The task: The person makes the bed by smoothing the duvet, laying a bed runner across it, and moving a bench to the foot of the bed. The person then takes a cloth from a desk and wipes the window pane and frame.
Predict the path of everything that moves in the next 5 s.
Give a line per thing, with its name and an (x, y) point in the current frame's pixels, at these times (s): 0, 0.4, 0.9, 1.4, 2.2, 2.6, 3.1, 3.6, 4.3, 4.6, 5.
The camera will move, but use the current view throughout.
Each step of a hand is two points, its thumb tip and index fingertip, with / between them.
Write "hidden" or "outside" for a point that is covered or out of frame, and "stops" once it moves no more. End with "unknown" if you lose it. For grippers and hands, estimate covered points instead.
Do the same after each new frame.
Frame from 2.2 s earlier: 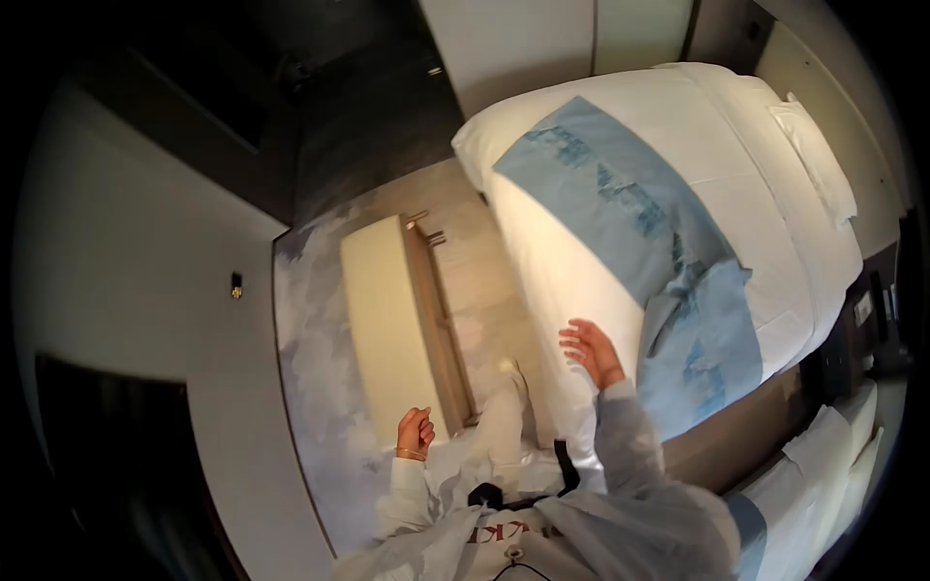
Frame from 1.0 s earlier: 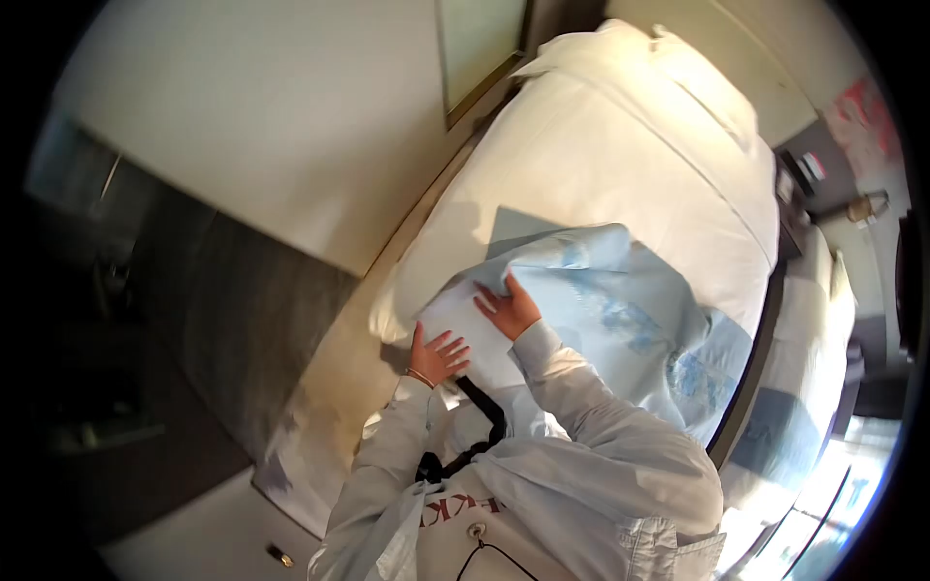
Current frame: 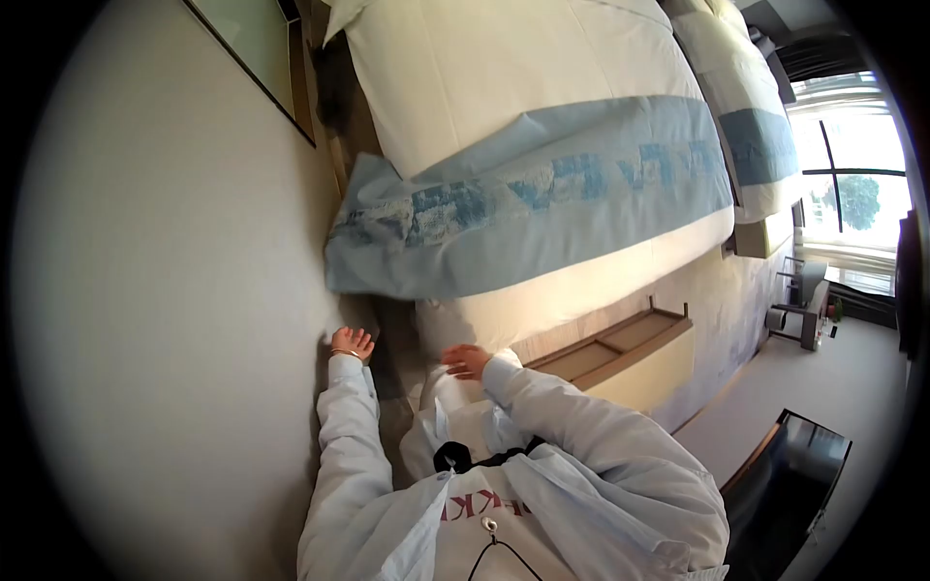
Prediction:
blue patterned bed runner: (538, 189) (538, 189) (538, 189) (468, 107) (488, 112) (558, 154) (568, 159) (556, 144) stops
left hand: (346, 325)/(353, 325) (372, 313)/(369, 303) (374, 272)/(368, 262) (391, 172)/(390, 156) (327, 167)/(329, 165) (372, 143)/(372, 131) (415, 101)/(400, 100) (398, 229)/(393, 209) (506, 323)/(505, 320) (482, 369)/(481, 365) (659, 300)/(657, 298)
right hand: (446, 355)/(443, 351) (511, 291)/(507, 290) (503, 173)/(494, 173) (487, 116)/(480, 114) (457, 81)/(461, 79) (533, 174)/(537, 171) (492, 272)/(489, 283) (510, 304)/(507, 300) (660, 378)/(658, 368) (650, 388)/(649, 379) (717, 378)/(719, 372)

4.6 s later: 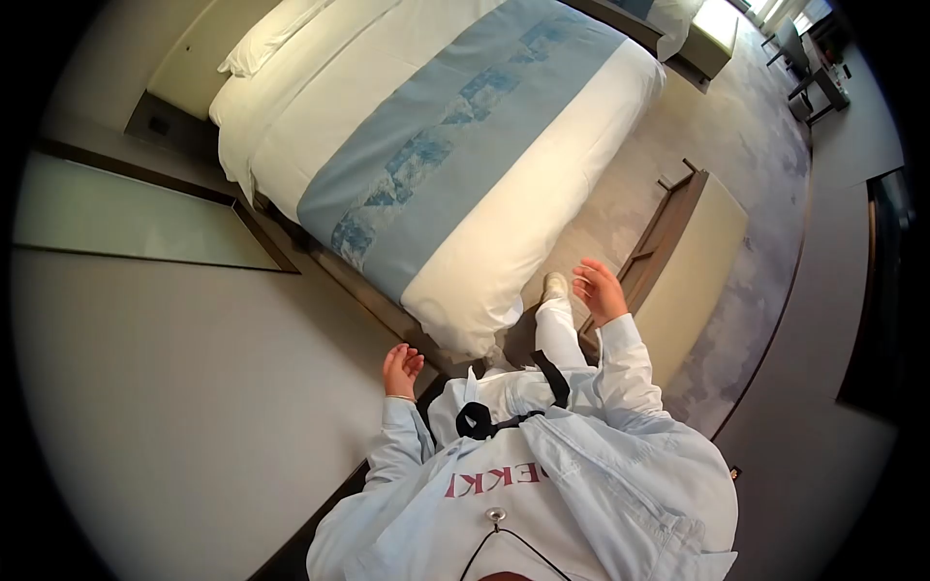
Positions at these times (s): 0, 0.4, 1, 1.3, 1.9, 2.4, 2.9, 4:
left hand: (401, 348)/(404, 345) (514, 184)/(515, 184) (615, 62)/(615, 67) (649, 16)/(651, 22) outside outside (603, 46)/(609, 54) (625, 35)/(630, 47)
right hand: (586, 269)/(583, 260) (705, 198)/(704, 190) (737, 108)/(735, 104) (743, 49)/(741, 47) (727, 7)/(724, 5) outside outside outside

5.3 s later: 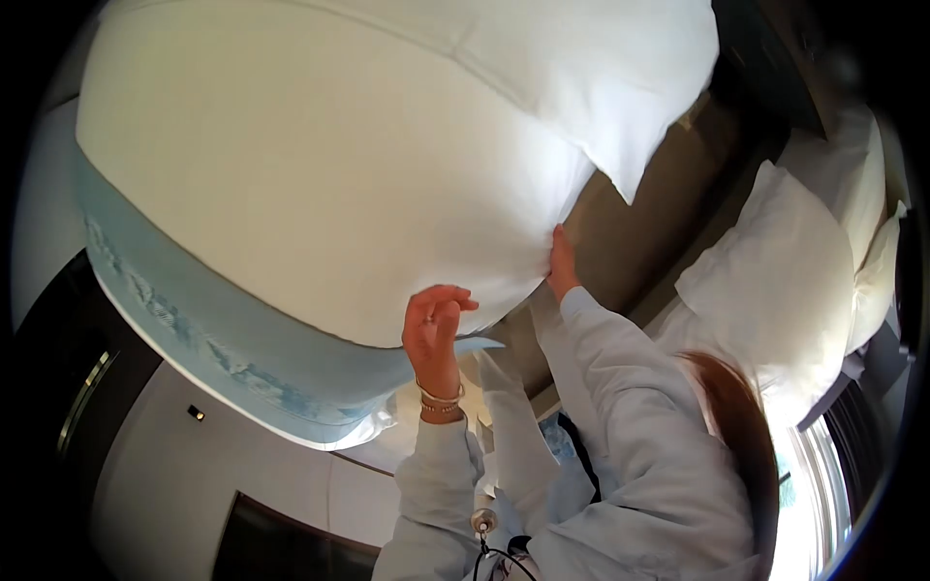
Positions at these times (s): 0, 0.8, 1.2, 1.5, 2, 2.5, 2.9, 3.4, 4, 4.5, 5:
blue patterned bed runner: (218, 349) (218, 349) (218, 349) (200, 335) (200, 346) (188, 332) (189, 333) (170, 327) stops
left hand: (452, 304)/(451, 291) (395, 292)/(396, 277) (343, 422)/(312, 418) (333, 431)/(321, 437) (319, 449)/(328, 454) (326, 444)/(331, 442) (337, 446)/(340, 442) (347, 516)/(343, 511) (359, 555)/(356, 550) (346, 546)/(344, 541) (289, 515)/(289, 510)
right hand: (563, 226)/(550, 227) (580, 176)/(578, 186) (507, 256)/(504, 258) (370, 390)/(375, 371) (380, 350)/(393, 352) (397, 343)/(408, 343) (412, 355)/(417, 353) (329, 463)/(332, 457) (326, 536)/(328, 533) (283, 517)/(284, 514) (271, 483)/(271, 480)

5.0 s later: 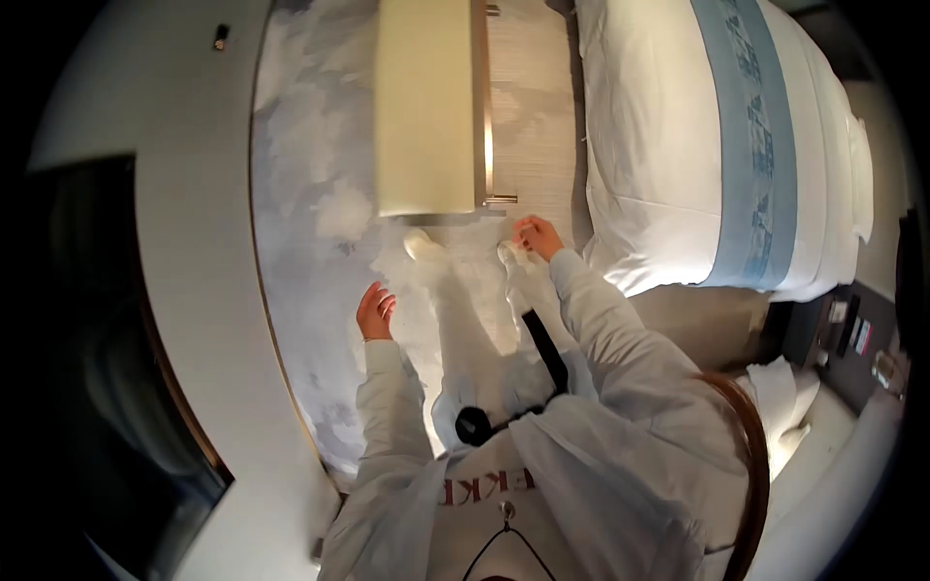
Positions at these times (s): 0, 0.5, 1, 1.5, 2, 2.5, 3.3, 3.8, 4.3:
cream upholstered bench: (432, 102) (426, 134) (423, 119) (436, 134) (473, 132) (526, 53) stops
left hand: (378, 293)/(377, 283) (378, 174)/(378, 175) (369, 170)/(376, 175) (407, 166)/(396, 167) (496, 168)/(474, 152) (534, 226)/(540, 197) (365, 212)/(371, 206) (376, 33)/(385, 24) outside
right hand: (522, 224)/(516, 223) (497, 199)/(495, 191) (500, 210)/(499, 203) (517, 201)/(523, 199) (559, 205)/(564, 191) (540, 255)/(535, 247) (466, 187)/(467, 171) (494, 23)/(493, 15) outside

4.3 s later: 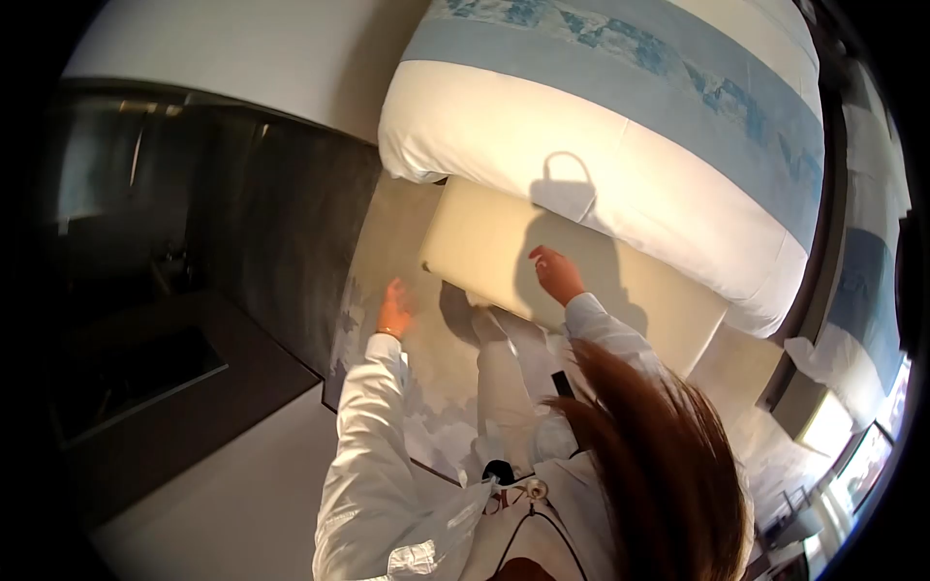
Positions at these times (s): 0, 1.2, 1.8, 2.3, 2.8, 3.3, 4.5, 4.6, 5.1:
left hand: (408, 307)/(397, 277) (409, 151)/(402, 143) (424, 192)/(423, 198) (451, 185)/(440, 175) (598, 311)/(600, 292) (698, 373)/(705, 376) unknown
right hand: (541, 265)/(533, 257) (469, 236)/(462, 228) (483, 219)/(478, 215) (660, 314)/(664, 296) (744, 333)/(755, 328) (663, 317)/(663, 312) (740, 553)/(744, 548) (735, 559)/(737, 556) (752, 563)/(752, 562)

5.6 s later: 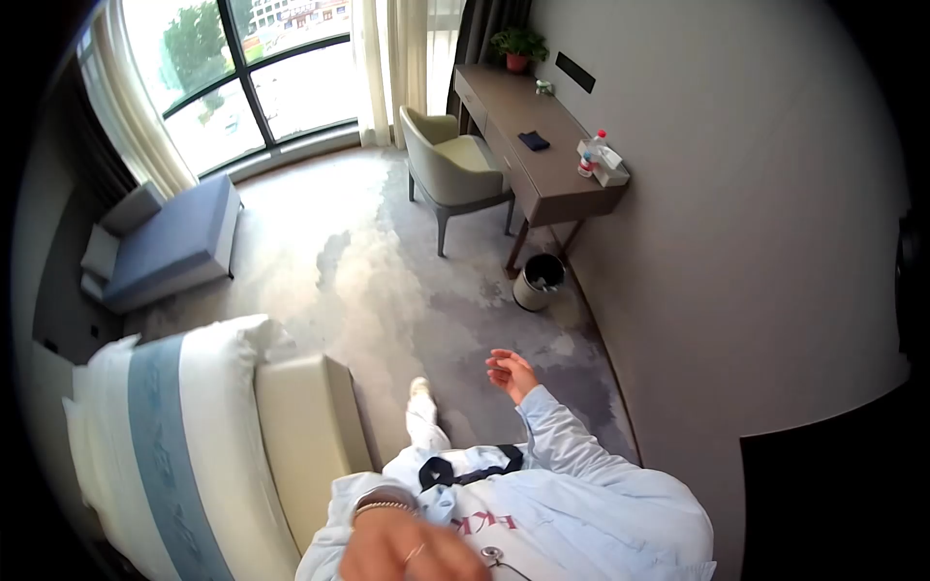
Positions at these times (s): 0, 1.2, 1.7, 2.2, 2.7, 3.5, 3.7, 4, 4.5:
dark navy cloth: (533, 141) (539, 142) (515, 129) (396, 91) (327, 93) (268, 70) (272, 61) (274, 5) outside
left hand: outside (482, 93)/(484, 93) (465, 108)/(465, 108) (348, 105)/(346, 105) (266, 117)/(265, 117) (223, 88)/(223, 87) (228, 79)/(228, 79) (232, 68)/(232, 68) (249, 48)/(249, 48)
right hand: (499, 364)/(495, 354) (530, 142)/(535, 129) (524, 118)/(517, 119) (397, 78)/(394, 81) (324, 82)/(322, 86) (267, 59)/(267, 63) (270, 51)/(271, 54) (266, 5)/(273, 2) (242, 0)/outside

